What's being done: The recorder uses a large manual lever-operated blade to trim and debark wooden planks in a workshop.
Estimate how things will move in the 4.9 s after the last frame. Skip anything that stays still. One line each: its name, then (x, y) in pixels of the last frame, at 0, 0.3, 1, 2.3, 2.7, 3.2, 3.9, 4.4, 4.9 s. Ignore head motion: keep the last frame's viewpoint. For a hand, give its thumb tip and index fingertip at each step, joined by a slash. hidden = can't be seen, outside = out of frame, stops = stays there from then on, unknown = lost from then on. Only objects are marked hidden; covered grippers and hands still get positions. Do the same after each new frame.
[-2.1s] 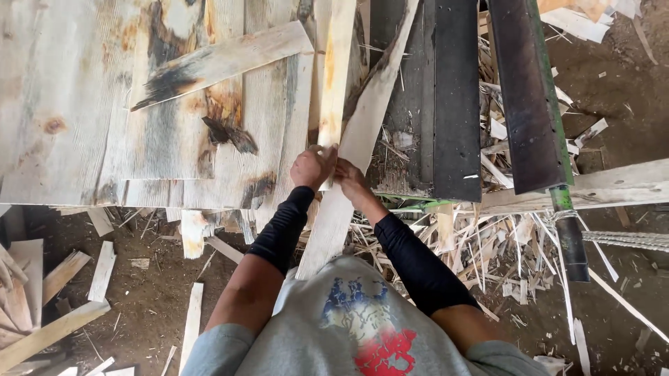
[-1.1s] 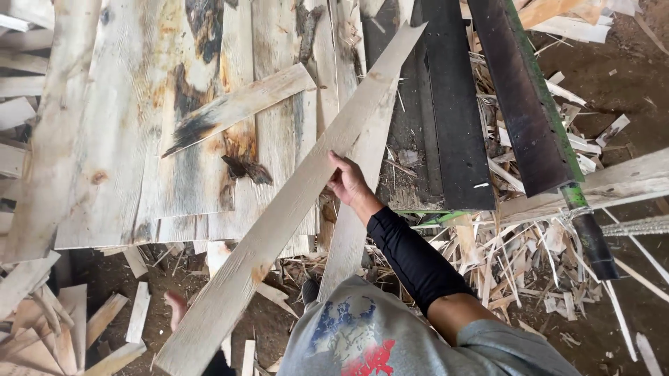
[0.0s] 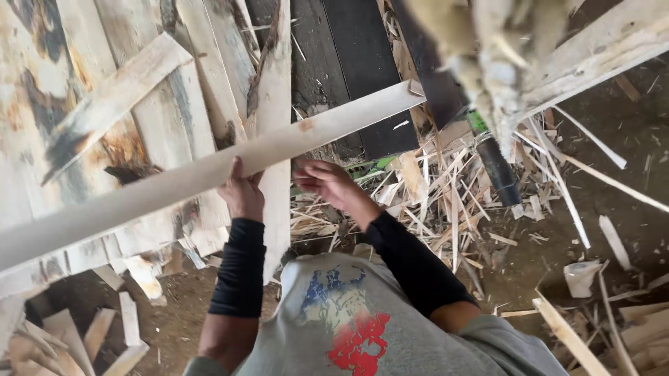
long pale wood veneer strip: (209, 173) (229, 117) (258, 89) (242, 124) (177, 169) (140, 218) hidden hidden hidden
bark-edged wood veneer strip: (274, 110) (274, 110) (274, 110) (274, 110) (274, 110) (274, 110) (278, 93) (282, 120) (322, 134)
green lever blade with black handle: (434, 68) (434, 68) (507, 20) (484, 25) outside stops
left hand: (237, 158)/(233, 154) (253, 112)/(247, 110) (252, 83)/(246, 80) (226, 126)/(223, 123) (234, 161)/(227, 157) (134, 228)/(131, 220) (265, 222)/(248, 215) (279, 247)/(281, 233) (314, 233)/(313, 230)
right hand: (313, 166)/(303, 163) (488, 161)/(464, 158) (490, 163)/(496, 142) (497, 151)/(475, 146) (431, 155)/(431, 143) (364, 180)/(363, 179) (292, 235)/(291, 234) (316, 204)/(312, 197) (328, 194)/(325, 183)

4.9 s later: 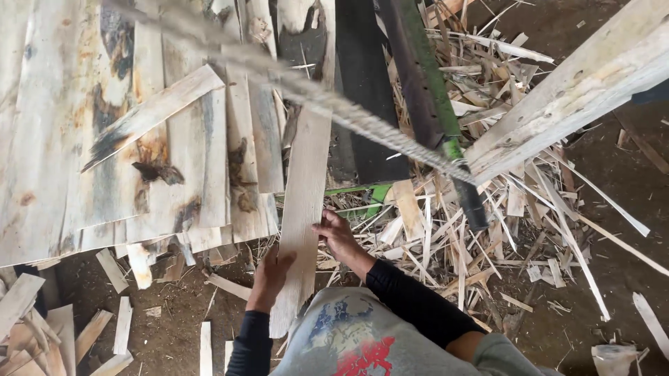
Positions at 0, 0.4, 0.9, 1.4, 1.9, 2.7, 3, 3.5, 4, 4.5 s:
bark-edged wood veneer strip: (308, 172) (351, 152) (351, 170) (321, 143) (303, 124) (310, 116) (343, 117) (351, 128) (385, 144) (384, 128)
green lever blade with black handle: (420, 75) (420, 75) (420, 75) (422, 92) (420, 102) (414, 103) (424, 88) (432, 87) (434, 93) (435, 97)
left hand: (296, 261)/(297, 260) (305, 260)/(306, 250) (288, 259)/(288, 244) (279, 154)/(281, 149) (269, 128)/(270, 120) (266, 135)/(264, 130) (325, 158)/(327, 154) (347, 172)/(347, 169) (381, 189)/(378, 195) (385, 160)/(364, 135)
right hand: (313, 227)/(312, 216) (337, 232)/(332, 226) (342, 213)/(339, 214) (471, 173)/(447, 182) (443, 213)/(456, 190) (431, 225)/(443, 212) (445, 210)/(457, 197) (449, 204)/(459, 193) (448, 208)/(459, 194) (455, 209)/(466, 184)

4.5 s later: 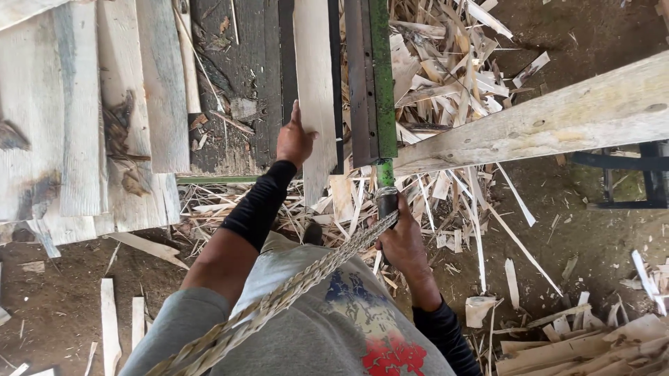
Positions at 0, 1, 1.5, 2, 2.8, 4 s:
bark-edged wood veneer strip: (316, 94) (328, 89) (321, 83) (305, 93) (307, 98) (330, 94)
green lever blade with black handle: (370, 84) (374, 88) (358, 91) (362, 92) stops
left hand: (315, 134)/(290, 100) (326, 113)/(302, 82) (316, 115)/(295, 82) (294, 137)/(273, 105) (298, 129)/(300, 126) (316, 116)/(310, 110)
right hand: (374, 222)/(392, 191) (379, 221)/(391, 199) (357, 223)/(371, 206) (371, 230)/(377, 208) (375, 231)/(383, 206) (372, 227)/(380, 202)

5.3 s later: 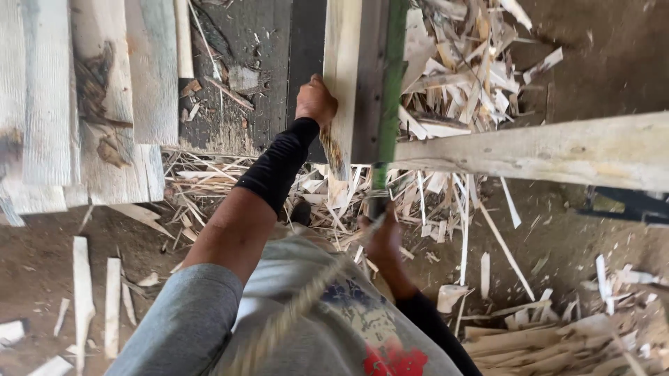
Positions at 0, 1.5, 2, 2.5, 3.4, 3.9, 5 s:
bark-edged wood veneer strip: (341, 78) (208, 96) (223, 126) (203, 82) (214, 82) (204, 86) (251, 118)
green lever blade with black handle: (379, 81) (377, 105) (387, 112) (389, 92) (365, 75) (379, 69) (396, 44)
left hand: (326, 91)/(319, 81) (276, 134)/(271, 134) (233, 132)/(236, 135) (239, 87)/(229, 82) (251, 85)/(243, 81) (232, 99)/(225, 88) (257, 143)/(255, 132)
right hand: (366, 214)/(378, 201) (393, 237)/(367, 213) (416, 262)/(385, 220) (370, 243)/(387, 217) (349, 220)/(360, 206) (364, 238)/(374, 215) (332, 220)/(326, 220)

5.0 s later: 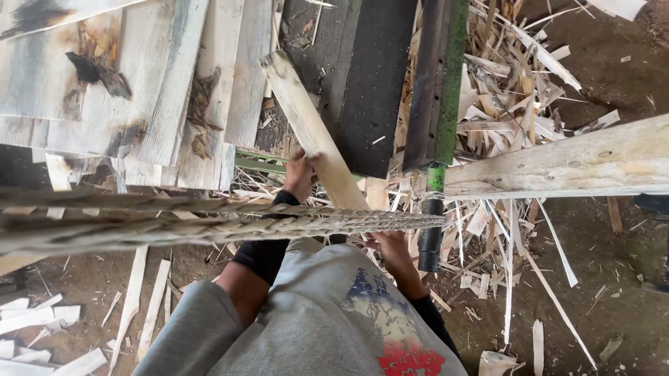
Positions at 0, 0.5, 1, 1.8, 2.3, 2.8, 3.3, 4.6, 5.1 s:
bark-edged wood veneer strip: (316, 136) (344, 146) (345, 147) (311, 103) (324, 96) (315, 109) (284, 130) (176, 153) hidden
green lever blade with black handle: (437, 84) (426, 89) (426, 89) (431, 91) (434, 89) (413, 85) (418, 90) (208, 52) (208, 52)
left hand: (318, 154)/(317, 147) (343, 200)/(337, 191) (341, 201)/(337, 188) (268, 98)/(270, 91) (278, 84)/(278, 73) (276, 99)/(275, 92) (251, 152)/(245, 150) (195, 201)/(192, 188) (32, 221)/(37, 209)
right hand: (373, 232)/(367, 233) (339, 247)/(338, 240) (346, 248)/(341, 242) (413, 224)/(424, 199) (421, 237)/(434, 215) (392, 232)/(405, 221) (396, 229)/(415, 220) (260, 210)/(257, 201) outside

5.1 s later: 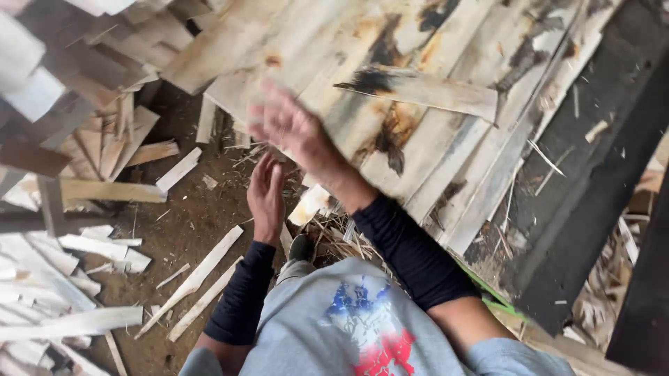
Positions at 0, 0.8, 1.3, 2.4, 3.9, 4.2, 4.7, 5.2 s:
short veneer strip with a black pointed tip: (420, 91) (420, 91) (447, 85) (484, 281) (574, 279) (591, 278) (597, 277) (598, 276)
green lever blade with black handle: (648, 282) (648, 282) (648, 282) (648, 282) outside outside outside outside
left hand: (276, 171)/(270, 154) (371, 190)/(369, 160) (367, 184)/(364, 153) (425, 295)/(428, 283) (498, 298)/(507, 267) (514, 291)/(531, 266) (528, 286)/(544, 260) (527, 283)/(544, 259)
right hand: (275, 127)/(278, 81) (431, 167)/(449, 157) (460, 111)/(484, 79) (447, 286)/(458, 282) outside outside outside outside

